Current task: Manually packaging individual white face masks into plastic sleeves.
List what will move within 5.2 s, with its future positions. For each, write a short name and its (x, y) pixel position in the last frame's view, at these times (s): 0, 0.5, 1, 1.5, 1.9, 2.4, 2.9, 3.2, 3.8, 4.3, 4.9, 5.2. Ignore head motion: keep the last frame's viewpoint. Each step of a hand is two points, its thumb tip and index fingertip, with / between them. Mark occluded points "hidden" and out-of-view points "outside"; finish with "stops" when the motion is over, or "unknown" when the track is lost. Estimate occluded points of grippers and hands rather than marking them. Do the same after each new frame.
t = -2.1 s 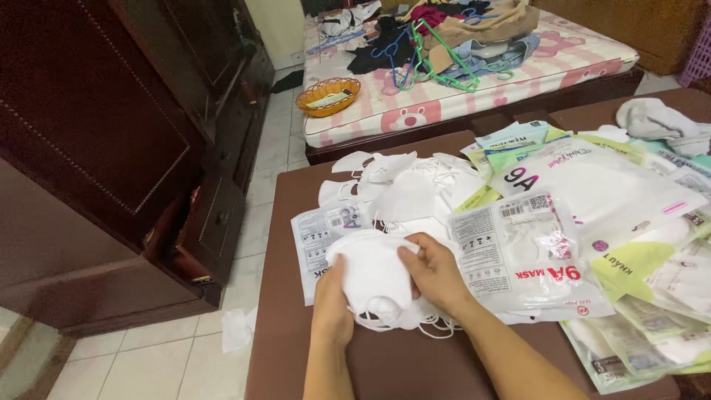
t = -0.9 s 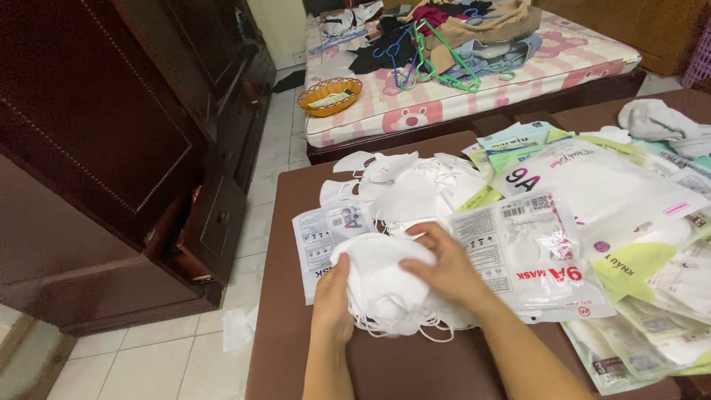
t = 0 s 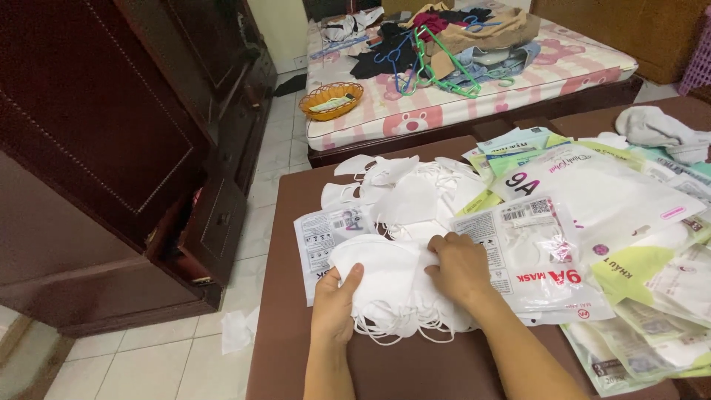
stack of white face masks: (375, 278) (362, 277) (379, 285) (380, 289) (368, 282) (364, 279) (376, 286) (360, 277) (354, 275) (352, 273) stops
white face mask: (428, 276) (430, 263) (389, 280) (380, 285) (368, 278) hidden hidden hidden hidden hidden hidden hidden
white face mask: hidden hidden hidden hidden (432, 272) (437, 218) (379, 277) (360, 272) hidden hidden hidden hidden
white face mask: hidden hidden hidden hidden hidden hidden hidden hidden hidden (423, 279) (419, 281) (411, 230)
left hand: (360, 266)/(365, 261) (351, 263)/(357, 259) (356, 260)/(370, 265) (368, 269)/(376, 270) (350, 263)/(354, 254) (358, 271)/(332, 239) (328, 255)/(348, 241) (346, 269)/(315, 237) (340, 268)/(304, 241) (339, 267)/(310, 243) (335, 267)/(304, 243) (333, 269)/(306, 244)
right hand: (429, 267)/(433, 252) (449, 235)/(442, 225) (410, 252)/(407, 251) (396, 262)/(393, 260) (426, 262)/(437, 236) (456, 224)/(459, 214) (397, 269)/(402, 265) (425, 250)/(427, 231) (426, 270)/(439, 254) (408, 263)/(414, 247) (415, 260)/(417, 252) (442, 228)/(448, 223)

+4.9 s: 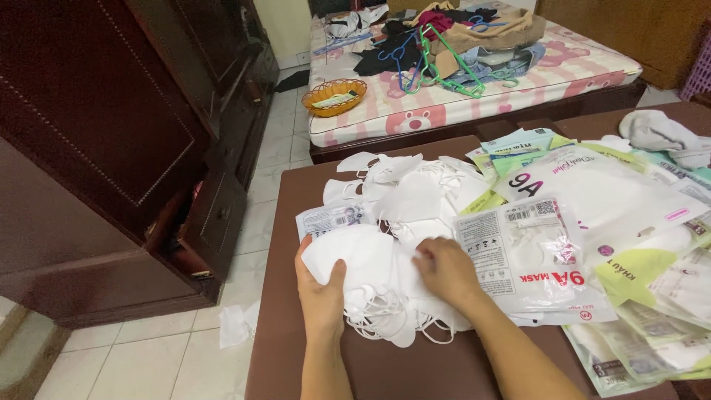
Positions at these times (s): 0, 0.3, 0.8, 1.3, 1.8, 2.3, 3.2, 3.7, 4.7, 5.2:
stack of white face masks: (353, 268) (351, 268) (362, 272) (357, 269) (352, 271) (364, 276) (348, 269) (375, 274) (376, 275) (364, 270)
white face mask: (422, 278) (416, 227) (364, 266) (357, 264) hidden hidden hidden hidden hidden hidden
white face mask: hidden hidden hidden hidden (397, 247) (369, 269) (348, 264) hidden hidden hidden
white face mask: hidden hidden hidden hidden hidden hidden (428, 265) (385, 276) (379, 275) hidden
white face mask: hidden hidden hidden hidden hidden hidden hidden hidden (439, 281) (413, 247)
left hand: (340, 262)/(309, 237) (337, 264)/(310, 238) (349, 263)/(321, 242) (340, 262)/(312, 243) (341, 264)/(303, 235) (354, 266)/(349, 244) (331, 268)/(341, 255) (370, 261)/(375, 260) (366, 260)/(348, 237) (360, 259)/(370, 266)
right hand: (418, 257)/(420, 249) (447, 226)/(453, 221) (412, 249)/(408, 241) (412, 279)/(402, 270) (428, 238)/(428, 231) (412, 247)/(409, 232) (441, 233)/(436, 225) (406, 250)/(403, 251) (434, 256)/(438, 234) (444, 227)/(451, 225)

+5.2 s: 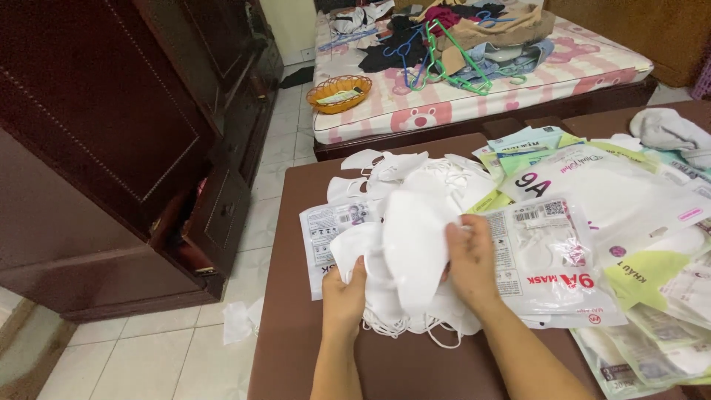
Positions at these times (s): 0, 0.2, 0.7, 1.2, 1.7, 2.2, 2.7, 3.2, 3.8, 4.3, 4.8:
stack of white face masks: (367, 269) (376, 272) (373, 268) (353, 257) (375, 265) (348, 258) (347, 257) (346, 260) (360, 267) (332, 253) (370, 259)
white face mask: (417, 247) (389, 266) (375, 264) hidden hidden hidden hidden hidden hidden hidden hidden
white face mask: hidden hidden hidden (420, 259) (386, 262) (350, 255) (349, 255) hidden hidden hidden hidden
white face mask: hidden hidden hidden hidden hidden hidden (416, 277) (418, 234) (365, 262) hidden hidden
white face mask: hidden hidden hidden hidden hidden hidden hidden hidden hidden (394, 249) (373, 254)
left hand: (362, 258)/(373, 266) (336, 249)/(364, 250) (359, 255)/(342, 235) (339, 256)/(341, 242) (362, 255)/(367, 246) (342, 258)/(326, 239) (341, 258)/(325, 240) (335, 264)/(282, 238) (347, 260)/(329, 245) (321, 264)/(315, 245) (359, 258)/(366, 262)
right hand: (448, 226)/(455, 224) (421, 237)/(426, 238) (408, 271)/(418, 240) (446, 235)/(440, 226) (421, 241)/(419, 244) (404, 268)/(415, 235) (413, 262)/(417, 243) (446, 227)/(448, 216) (406, 246)/(412, 222) (413, 252)/(413, 246) (380, 286)/(374, 280)

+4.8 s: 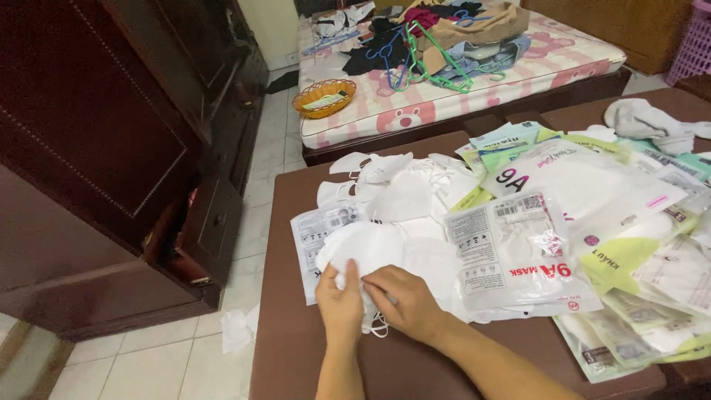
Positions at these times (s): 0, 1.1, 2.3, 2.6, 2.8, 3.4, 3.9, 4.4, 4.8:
stack of white face masks: (360, 260) (322, 266) (342, 275) (359, 281) (363, 284) (357, 282) (362, 282) (354, 279) (379, 288)
white face mask: (362, 256) (324, 261) hidden hidden hidden hidden hidden hidden hidden
white face mask: hidden (406, 244) (344, 271) hidden hidden hidden hidden hidden hidden
white face mask: hidden hidden (416, 219) (374, 275) (365, 278) hidden hidden hidden hidden
white face mask: hidden hidden hidden hidden hidden (409, 219) (366, 273) hidden hidden
white face mask: hidden hidden hidden hidden hidden hidden hidden (432, 246) (387, 283)
left hand: (350, 260)/(356, 263) (297, 275)/(301, 257) (327, 277)/(335, 259) (354, 263)/(357, 268) (350, 271)/(358, 274) (345, 267)/(349, 282) (349, 265)/(354, 260) (342, 265)/(348, 260) (360, 263)/(370, 270)
right hand: (370, 286)/(364, 281) (430, 228)/(431, 213) (442, 220)/(444, 215) (393, 255)/(393, 254) (405, 231)/(411, 213) (440, 210)/(445, 206) (414, 247)/(417, 246) (444, 226)/(446, 223) (390, 265)/(393, 260)

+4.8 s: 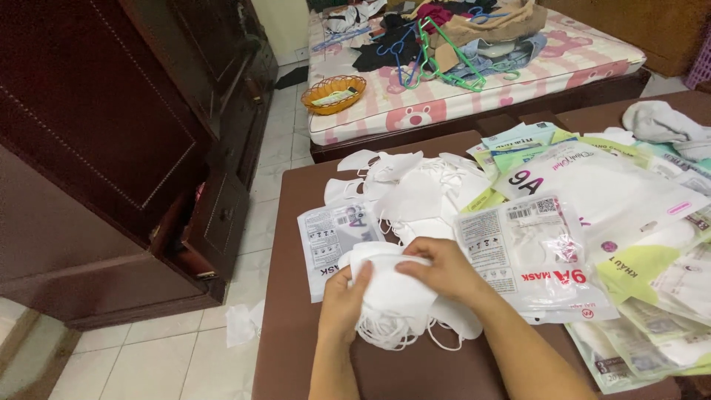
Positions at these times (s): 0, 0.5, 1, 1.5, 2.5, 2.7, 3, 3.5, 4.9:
stack of white face masks: (387, 289) (379, 285) (370, 279) (389, 291) (360, 271) (354, 272) (385, 279) (338, 268) (341, 267)
white face mask: (396, 284) (382, 278) hidden hidden hidden hidden hidden hidden hidden
white face mask: hidden (451, 300) (437, 257) (396, 290) hidden hidden hidden hidden hidden
white face mask: hidden hidden hidden hidden (434, 250) (428, 226) (389, 275) (341, 268) (343, 267)
left hand: (368, 264)/(378, 270) (367, 272)/(368, 261) (354, 273)/(372, 273) (379, 267)/(385, 268) (342, 259)/(348, 249) (339, 261)/(340, 247) (346, 254)/(360, 252) (323, 267)/(329, 250) (326, 267)/(334, 252)
right hand: (398, 266)/(402, 261) (432, 269)/(434, 249) (449, 234)/(452, 229) (397, 260)/(401, 238) (460, 216)/(458, 213) (476, 209)/(479, 204) (411, 241)/(413, 240) (396, 273)/(402, 245) (427, 255)/(427, 248)

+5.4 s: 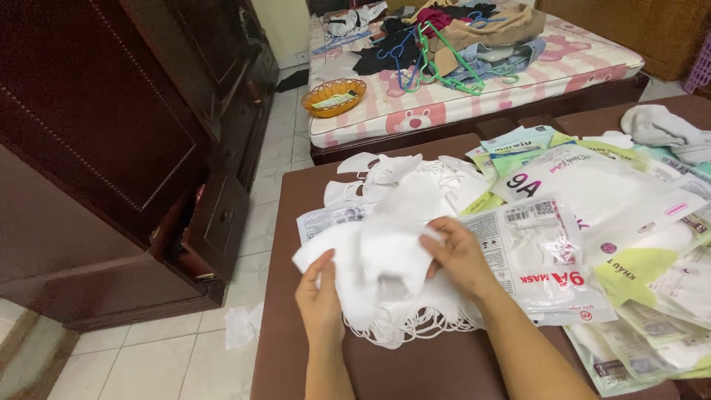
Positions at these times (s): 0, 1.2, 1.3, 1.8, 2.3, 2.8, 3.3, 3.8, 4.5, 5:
stack of white face masks: (339, 269) (363, 278) (365, 281) (336, 264) (352, 271) (353, 273) (354, 275) (368, 281) (332, 266) (363, 277)
white face mask: hidden (377, 272) (370, 278) (338, 262) hidden hidden hidden hidden hidden hidden
white face mask: hidden hidden hidden (398, 282) (390, 276) (357, 271) hidden hidden hidden hidden
white face mask: hidden hidden hidden hidden hidden (415, 280) (413, 231) (372, 279) (334, 264) hidden
white face mask: hidden hidden hidden hidden hidden hidden hidden hidden (405, 229) (365, 271)
left hand: (328, 264)/(332, 252) (357, 260)/(364, 265) (358, 266)/(361, 264) (324, 269)/(328, 255) (337, 260)/(353, 256) (337, 270)/(336, 247) (335, 278)/(359, 273) (354, 265)/(361, 265) (313, 263)/(317, 256) (354, 264)/(354, 269)
right hand: (421, 240)/(425, 234) (402, 248)/(403, 247) (396, 253)/(399, 254) (404, 284)/(404, 267) (404, 261)/(404, 259) (405, 278)/(416, 259) (441, 229)/(443, 223) (399, 257)/(396, 257) (436, 230)/(438, 227) (408, 244)/(404, 248)

